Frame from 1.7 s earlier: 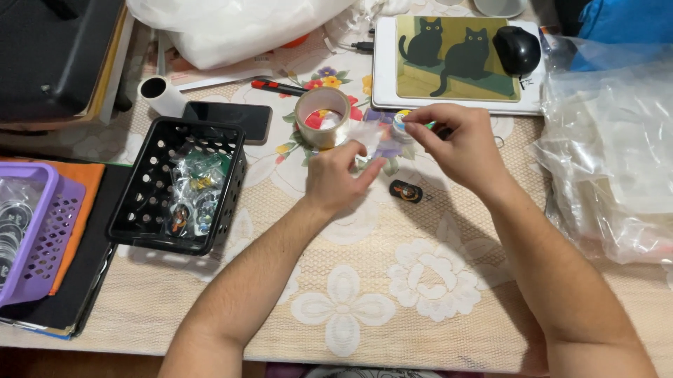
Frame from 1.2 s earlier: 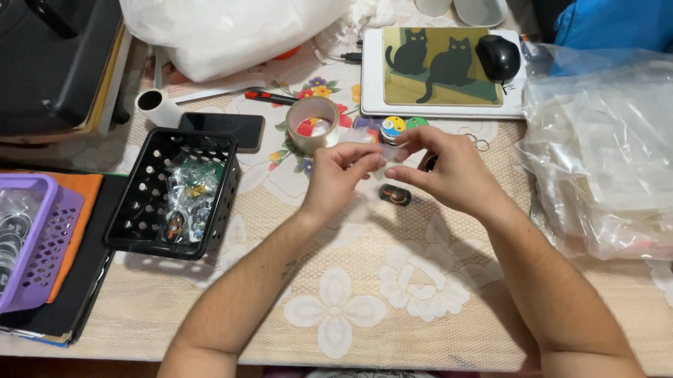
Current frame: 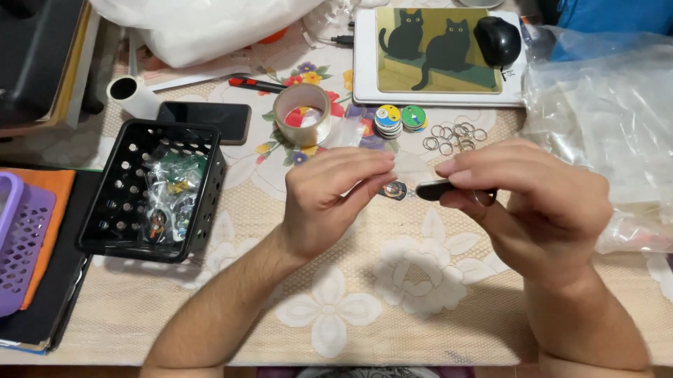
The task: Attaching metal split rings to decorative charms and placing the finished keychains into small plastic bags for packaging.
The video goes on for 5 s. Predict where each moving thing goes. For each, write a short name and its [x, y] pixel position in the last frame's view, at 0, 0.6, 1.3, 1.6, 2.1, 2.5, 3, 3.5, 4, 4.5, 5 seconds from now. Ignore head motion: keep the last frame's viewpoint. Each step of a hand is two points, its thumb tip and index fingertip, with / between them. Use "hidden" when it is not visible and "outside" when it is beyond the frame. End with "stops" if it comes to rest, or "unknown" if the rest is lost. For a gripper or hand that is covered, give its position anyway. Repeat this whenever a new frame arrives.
black oval keychain with ring: [447, 191] [424, 192] [417, 194] [408, 188] [399, 195] [393, 231] [190, 147] hidden hidden hidden hidden
small clear plastic bag: [400, 168] [407, 188] [404, 191] [402, 193] [400, 185] [400, 217] [189, 145] hidden hidden hidden hidden
metal split ring: hidden hidden hidden hidden hidden hidden hidden hidden hidden [445, 149] [434, 133]
left hand: [392, 175]/[390, 165] [398, 193]/[404, 178] [392, 174]/[413, 164] [392, 173]/[411, 163] [380, 170]/[411, 144] [401, 257]/[391, 217] [186, 172]/[188, 174] [177, 196]/[142, 182] [372, 209]/[357, 206] [391, 198]/[390, 179] [396, 185]/[392, 176]
right hand: [440, 196]/[459, 182] [446, 194]/[427, 193] [414, 171]/[426, 165] [417, 177]/[414, 171] [415, 183]/[425, 174] [426, 208]/[427, 194] [416, 189]/[414, 167] [406, 194]/[405, 178] [423, 141]/[431, 125] [445, 156]/[448, 151] [434, 144]/[434, 148]

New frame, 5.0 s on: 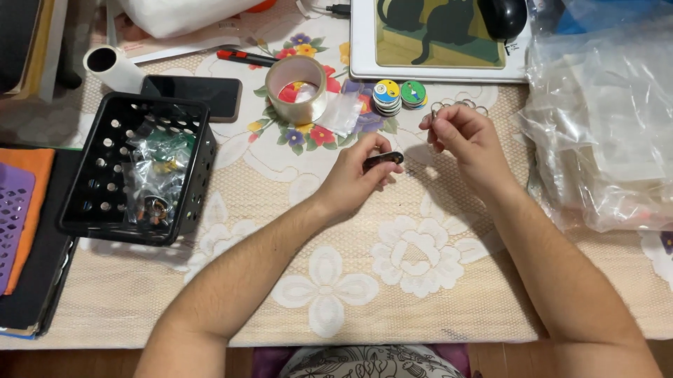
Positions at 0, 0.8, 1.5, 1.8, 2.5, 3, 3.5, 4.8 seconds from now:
black oval charm with orange picture: [385, 160] [382, 167] [370, 162] [378, 157] [384, 160] [384, 162] [382, 168] [396, 172]
metal split ring: [436, 110] [404, 164] [402, 152] [397, 153] [399, 157] [400, 159] [399, 166] [403, 171]
left hand: [395, 166]/[391, 156] [401, 167]/[402, 159] [375, 149]/[378, 146] [388, 152]/[392, 153] [392, 160]/[393, 159] [393, 161]/[394, 160] [395, 170]/[391, 167] [398, 177]/[396, 177]
right hand: [436, 122]/[435, 126] [405, 154]/[401, 155] [407, 146]/[403, 141] [404, 149]/[400, 147] [404, 153]/[401, 149] [407, 154]/[403, 149] [405, 159]/[401, 155] [402, 164]/[400, 159]

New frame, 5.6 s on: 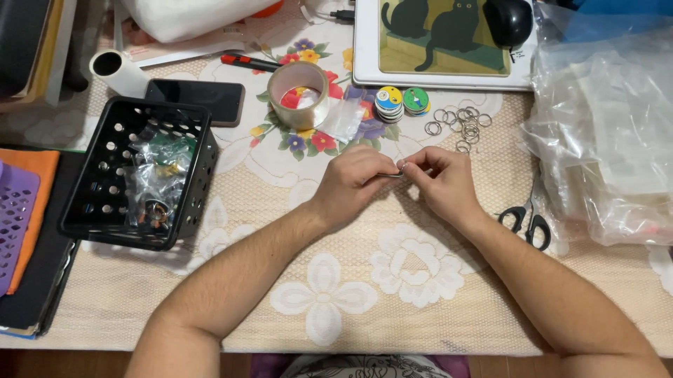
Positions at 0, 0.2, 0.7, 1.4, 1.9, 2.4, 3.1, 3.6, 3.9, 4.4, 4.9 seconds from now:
black oval charm with orange picture: [390, 174] [385, 180] [441, 169] [424, 174] hidden hidden [459, 138] [448, 141] [482, 99] [508, 193] [456, 219]
metal split ring: [402, 167] [401, 167] [432, 142] [411, 159] hidden hidden hidden hidden [463, 88] [511, 223] [482, 245]
small clear plastic bag: hidden hidden hidden [345, 122] [341, 126] [342, 127] [363, 133] [384, 151] [388, 153] [408, 175] [412, 194]
left hand: [399, 177]/[399, 173] [403, 188]/[399, 172] [341, 138]/[337, 128] [330, 126]/[328, 127] [333, 125]/[330, 123] [335, 128]/[332, 112] [369, 149]/[361, 125] [387, 153]/[402, 136] [385, 143]/[390, 135] [387, 183]/[382, 173] [405, 218]/[402, 208]
right hand: [406, 165]/[402, 165] [405, 165]/[401, 157] [437, 141]/[431, 138] [413, 156]/[406, 152] [353, 103]/[345, 107] [348, 106]/[351, 114] [423, 136]/[423, 133] [402, 141]/[399, 140] [469, 112]/[441, 59] [528, 190]/[526, 183] [496, 232]/[489, 215]

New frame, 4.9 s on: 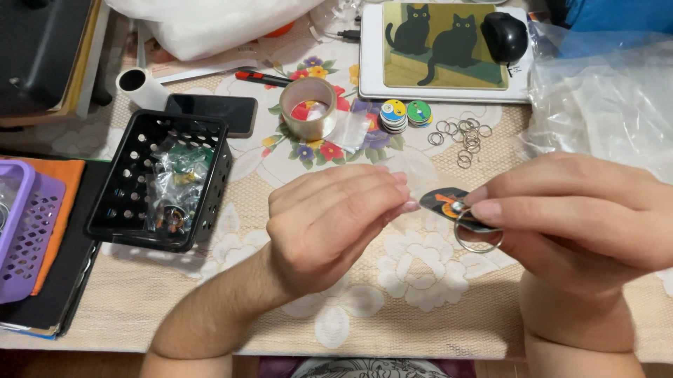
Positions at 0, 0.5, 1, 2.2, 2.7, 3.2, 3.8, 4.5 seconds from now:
black oval charm with orange picture: [454, 208] [429, 188] [406, 200] [153, 203] hidden hidden hidden hidden
metal split ring: [478, 231] [441, 169] [416, 185] hidden hidden hidden hidden hidden
small clear plastic bag: [414, 184] [420, 196] [416, 190] [152, 199] hidden hidden hidden hidden
round green charm: [419, 111] [419, 111] [419, 111] [419, 111] [419, 111] [419, 111] [426, 112] [433, 112]
left hand: [408, 205]/[406, 197] [416, 203]/[421, 176] [396, 169]/[415, 147] [151, 187]/[157, 183] [119, 196]/[132, 181] [357, 185]/[361, 183] [425, 111]/[432, 110] [418, 115]/[431, 95]
right hand: [490, 219]/[484, 203] [425, 197]/[452, 184] [447, 251]/[460, 134] [502, 152]/[501, 107] [525, 148]/[536, 113] [456, 146]/[460, 138] [461, 167]/[473, 160] [469, 163]/[478, 174]

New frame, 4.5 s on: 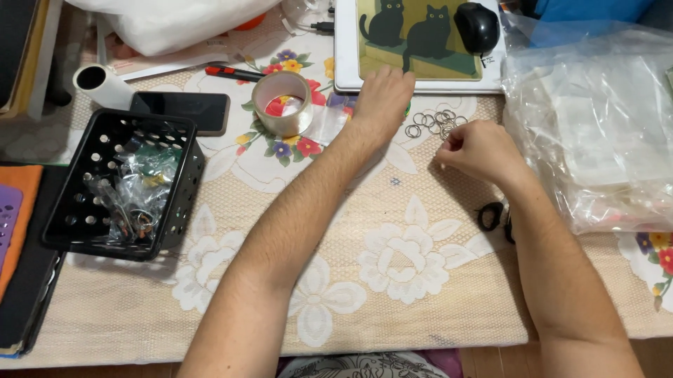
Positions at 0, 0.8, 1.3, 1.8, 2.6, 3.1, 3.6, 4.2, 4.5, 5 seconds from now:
round green charm: [407, 106] [347, 172] [345, 163] [353, 177] [357, 178] [357, 182] [354, 187] [348, 193] [346, 193] [358, 185]
metal split ring: hidden [367, 169] [368, 174] [368, 172] [369, 174] [369, 179] [365, 185] [361, 192] [356, 193] [365, 183]
left hand: [393, 109]/[405, 89] [352, 176]/[359, 161] [347, 165]/[338, 158] [359, 177]/[357, 167] [356, 181]/[364, 174] [359, 183]/[362, 180] [359, 189]/[354, 189] [353, 197]/[347, 197] [353, 193]/[346, 195] [358, 186]/[358, 188]
right hand: [443, 156]/[452, 168] [376, 167]/[370, 166] [371, 172]/[369, 164] [372, 171]/[368, 166] [372, 173]/[371, 169] [373, 175]/[370, 173] [368, 179]/[366, 179] [364, 186]/[362, 187] [360, 188]/[356, 194] [371, 180]/[370, 181]

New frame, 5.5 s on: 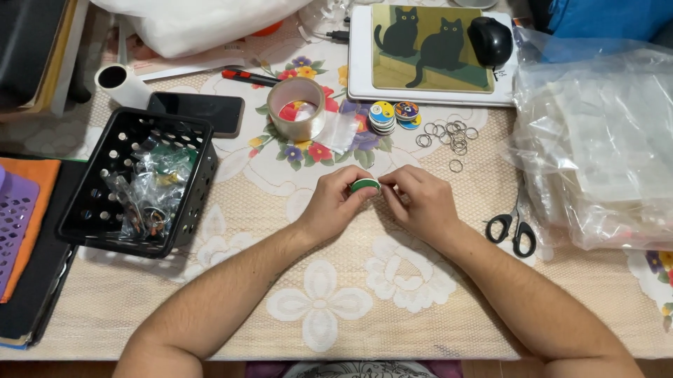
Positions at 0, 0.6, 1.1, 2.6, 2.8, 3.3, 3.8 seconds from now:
round green charm: [365, 186] [365, 190] [366, 188] [404, 177] hidden hidden hidden
small clear plastic bag: hidden hidden hidden [342, 131] [341, 133] [333, 129] [362, 159]
left hand: [376, 188]/[374, 184] [375, 190]/[376, 188] [374, 189]/[376, 185] [336, 135]/[333, 133] [332, 134]/[331, 132] [327, 140]/[326, 120] [378, 175]/[375, 122]
right hand: [386, 185]/[383, 183] [385, 184]/[383, 181] [384, 186]/[381, 182] [379, 175]/[372, 167] [363, 134]/[353, 121] [342, 131]/[342, 130] [388, 173]/[380, 176]

